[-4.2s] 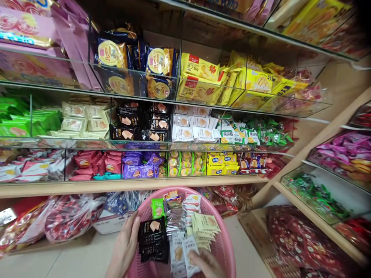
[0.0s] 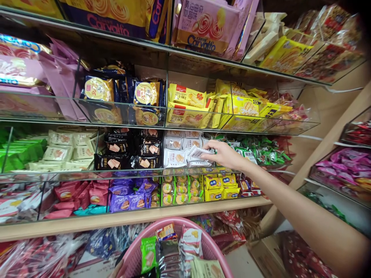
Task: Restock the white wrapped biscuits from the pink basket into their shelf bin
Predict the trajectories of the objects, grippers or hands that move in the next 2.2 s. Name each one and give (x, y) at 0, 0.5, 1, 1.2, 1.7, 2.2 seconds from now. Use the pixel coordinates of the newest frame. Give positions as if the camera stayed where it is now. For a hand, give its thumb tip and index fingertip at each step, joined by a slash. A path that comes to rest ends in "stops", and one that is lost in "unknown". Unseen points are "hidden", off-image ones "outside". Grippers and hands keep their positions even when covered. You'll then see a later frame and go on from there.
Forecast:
white wrapped biscuit packets: (198, 155) outside outside outside outside outside
right hand: (201, 155)/(203, 153) outside unknown

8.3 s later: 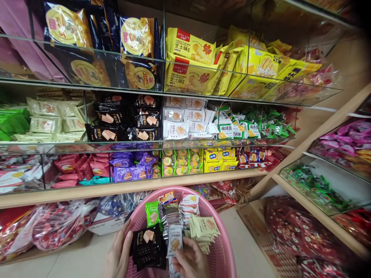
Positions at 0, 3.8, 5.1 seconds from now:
white wrapped biscuit packets: (197, 128) (201, 138) (175, 240)
right hand: (177, 247)/(181, 241) (203, 149)/(203, 138) (176, 235)/(176, 233)

